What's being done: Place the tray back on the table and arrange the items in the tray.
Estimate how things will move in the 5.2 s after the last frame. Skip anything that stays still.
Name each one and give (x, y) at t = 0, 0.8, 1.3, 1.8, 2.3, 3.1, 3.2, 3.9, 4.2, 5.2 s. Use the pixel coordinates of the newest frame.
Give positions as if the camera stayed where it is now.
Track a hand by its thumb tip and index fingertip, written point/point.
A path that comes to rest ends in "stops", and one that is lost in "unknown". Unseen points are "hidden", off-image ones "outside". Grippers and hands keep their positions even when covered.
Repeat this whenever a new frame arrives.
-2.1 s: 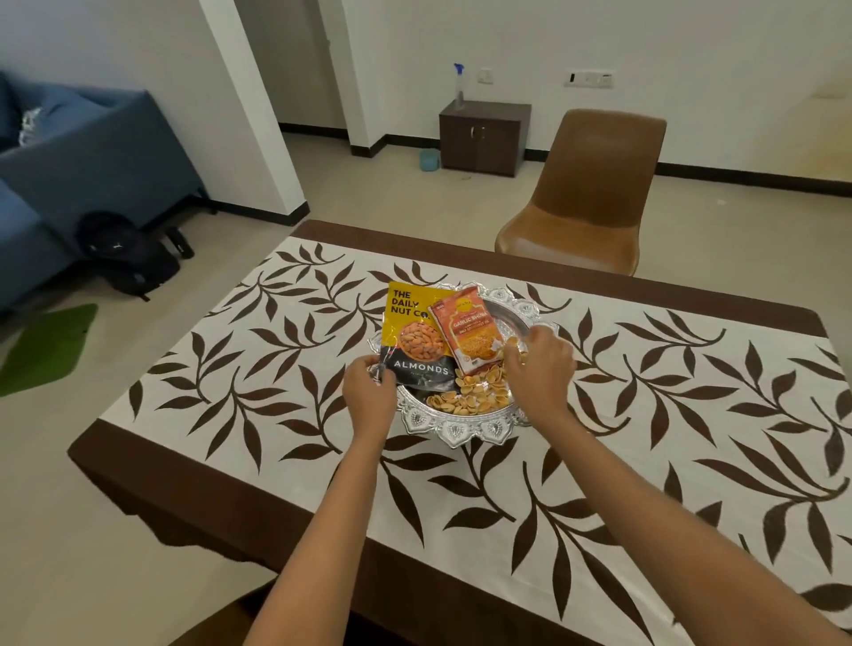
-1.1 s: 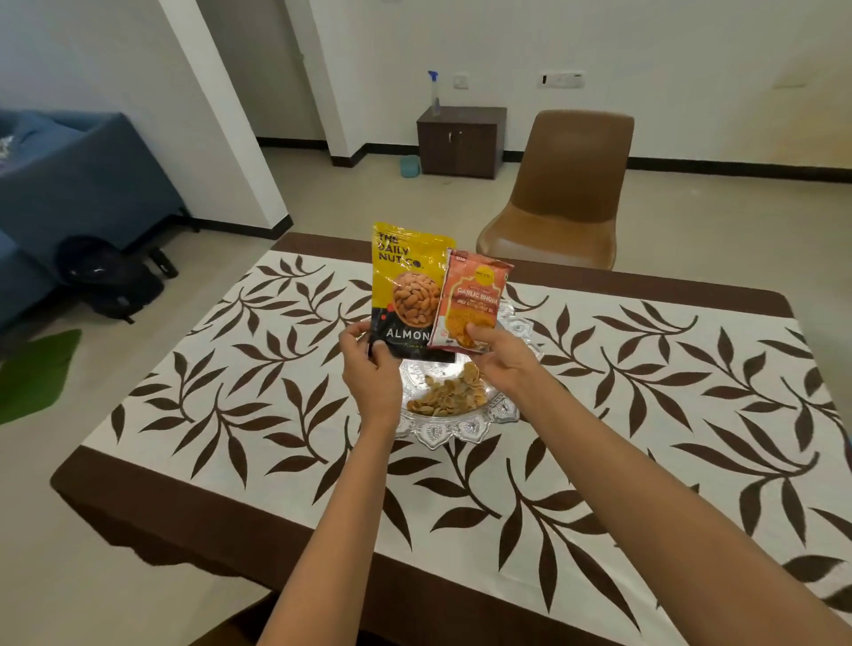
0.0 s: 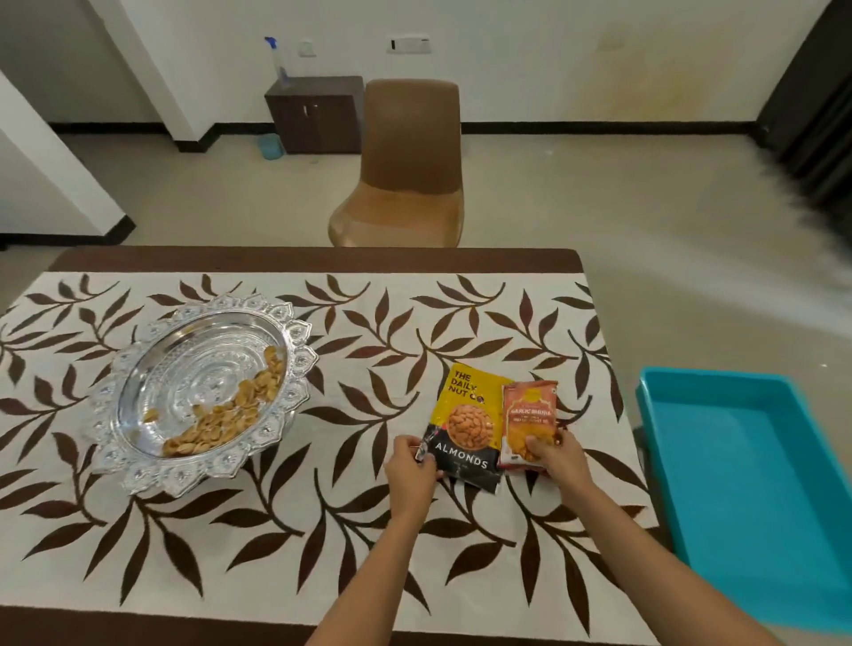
large handful of nut shells: (226, 417) (226, 417) (218, 420) (172, 444) (188, 418) (78, 410) (74, 417) (76, 418) (83, 416) (200, 388)
left hand: (429, 452)/(424, 443) (169, 384)/(162, 361) (192, 417)/(197, 403) (109, 393)/(128, 385) (116, 373)/(149, 358) (80, 385)/(79, 377) (78, 391)/(76, 382) (79, 393)/(79, 383) (84, 391)/(85, 382) (196, 368)/(224, 357)
right hand: (526, 437)/(536, 430) (248, 359)/(245, 343) (232, 400)/(235, 389) (154, 435)/(180, 406) (169, 360)/(173, 377) (230, 376)/(247, 377) (201, 403)/(216, 400) (130, 415)/(155, 393) (139, 434)/(155, 409) (221, 366)/(199, 373)

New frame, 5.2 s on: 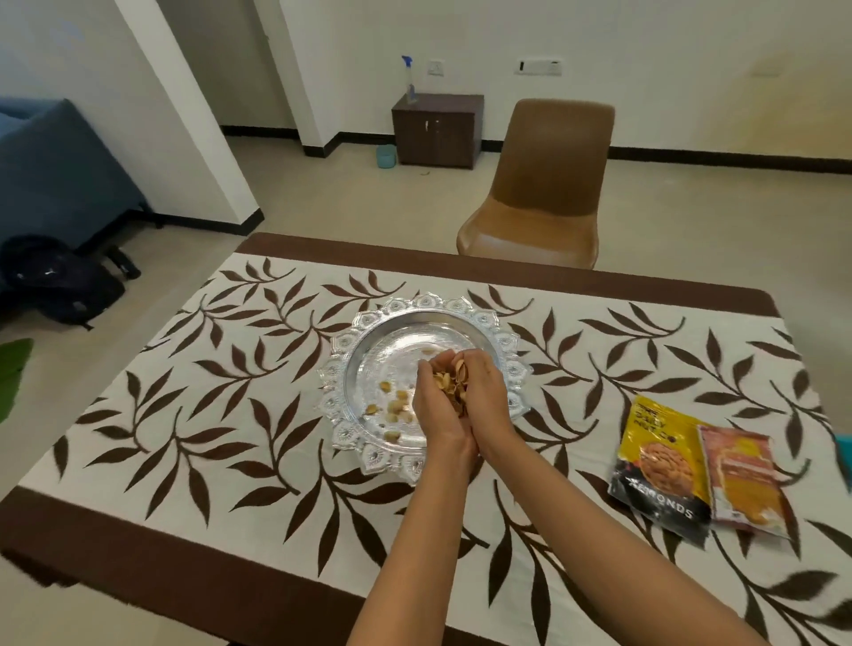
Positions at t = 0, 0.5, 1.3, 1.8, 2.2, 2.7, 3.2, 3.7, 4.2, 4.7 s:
large handful of nut shells: (453, 384) (816, 495) outside outside outside outside hidden hidden hidden hidden
left hand: (438, 362)/(465, 356) (789, 458)/(831, 471) outside outside outside outside outside outside (496, 372)/(507, 364) (348, 407)/(340, 375)
right hand: (469, 364)/(452, 369) (843, 484)/(828, 484) outside outside outside outside unknown

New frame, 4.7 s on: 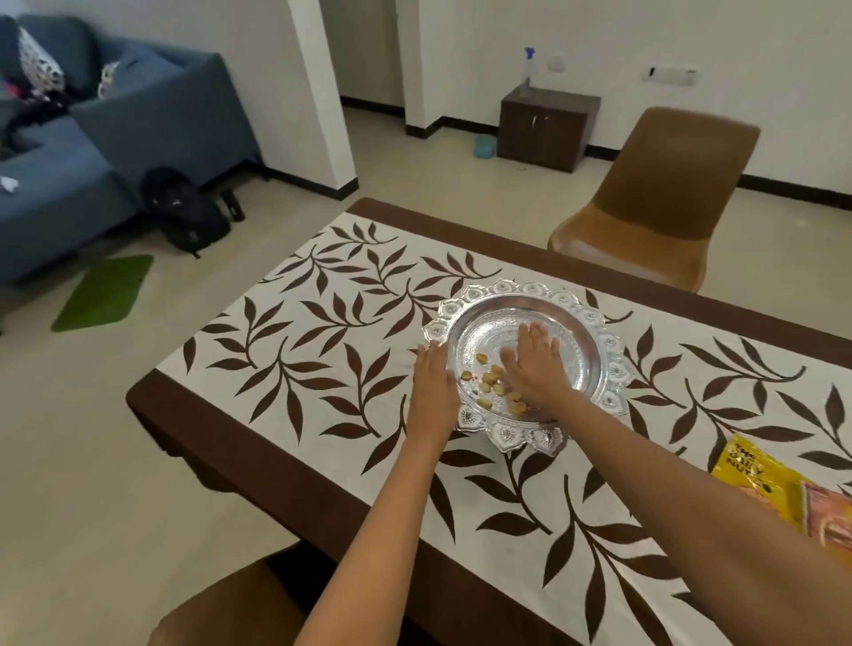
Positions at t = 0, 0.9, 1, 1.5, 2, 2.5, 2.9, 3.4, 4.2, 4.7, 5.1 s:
small handful of nut shells: (491, 385) (497, 406) (482, 402) hidden hidden hidden hidden hidden hidden hidden hidden
left hand: (446, 370)/(443, 341) (441, 377)/(438, 344) (440, 378)/(438, 345) (444, 378)/(438, 344) (446, 372)/(446, 348) (499, 392)/(483, 391) (536, 433)/(520, 425) (523, 454)/(514, 438) (510, 405)/(518, 410) (663, 435)/(671, 442) outside
right hand: (506, 348)/(526, 326) (499, 370)/(497, 374) (488, 380)/(493, 387) (464, 387)/(478, 405) (521, 350)/(521, 372) (596, 351)/(599, 372) (598, 355)/(597, 379) (593, 356)/(595, 381) (593, 349)/(592, 376) (719, 411)/(728, 439) outside

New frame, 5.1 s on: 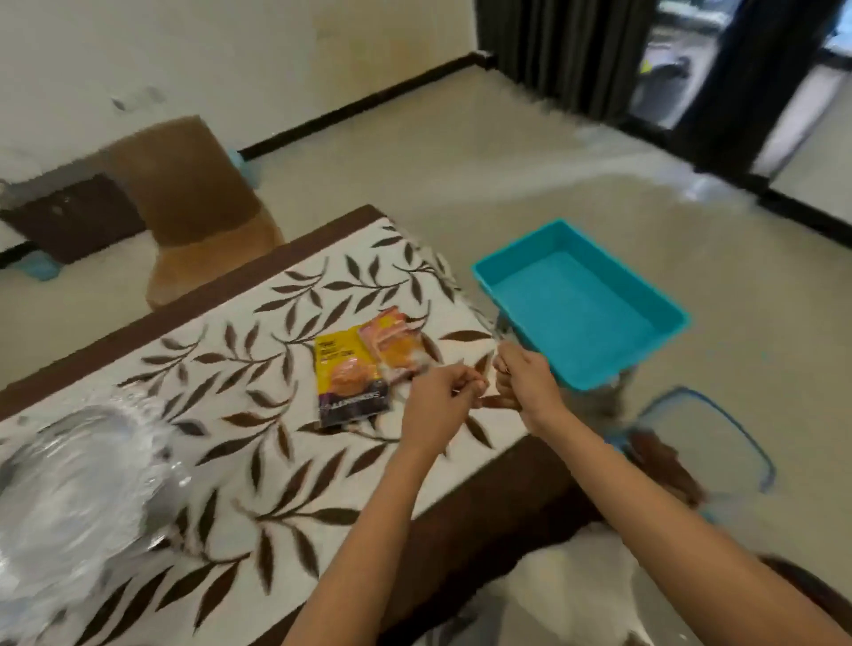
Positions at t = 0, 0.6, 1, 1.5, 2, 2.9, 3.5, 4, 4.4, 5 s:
small handful of nut shells: hidden (793, 618) outside outside outside outside hidden hidden hidden hidden
left hand: (494, 387)/(498, 392) outside outside outside outside outside/(812, 623) (570, 379)/(566, 386) (297, 414)/(298, 410) (313, 408)/(301, 403) (313, 389)/(315, 382)
right hand: (513, 350)/(522, 373) outside outside outside outside outside (648, 341)/(649, 338) (358, 350)/(364, 346) (369, 370)/(395, 333) (379, 358)/(386, 348)

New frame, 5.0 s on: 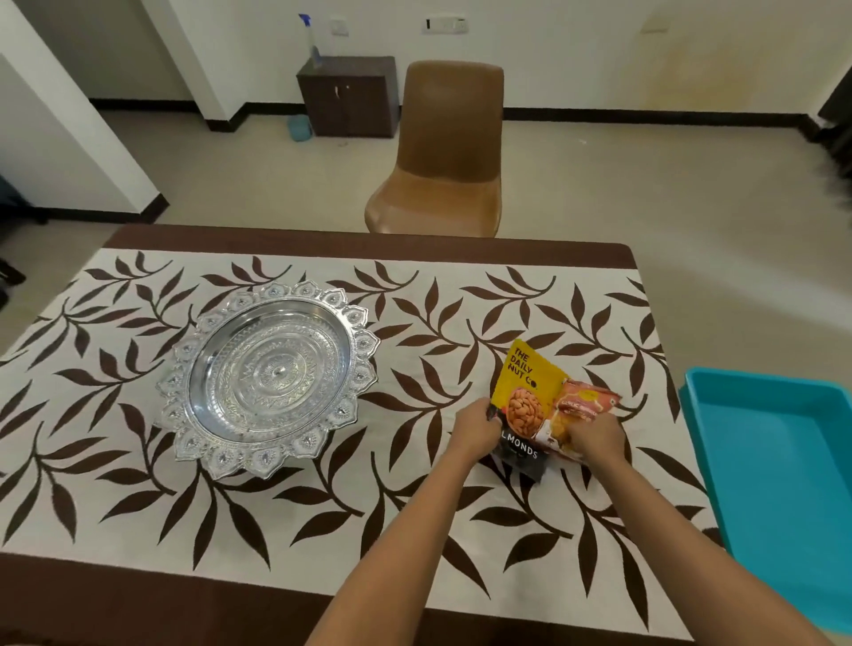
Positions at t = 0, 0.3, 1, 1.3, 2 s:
yellow and black almond packet: (524, 408) (405, 316) (210, 373) (221, 365) (220, 361)
orange snack packet: (576, 418) (484, 328) (321, 351) (300, 346) (312, 352)
left hand: (489, 413)/(492, 405) (367, 341)/(375, 334) (185, 397)/(166, 371) (250, 394)/(243, 363) (236, 396)/(246, 361)
right hand: (565, 424)/(575, 418) (466, 347)/(472, 320) (293, 366)/(309, 344) (277, 357)/(295, 332) (253, 384)/(267, 333)

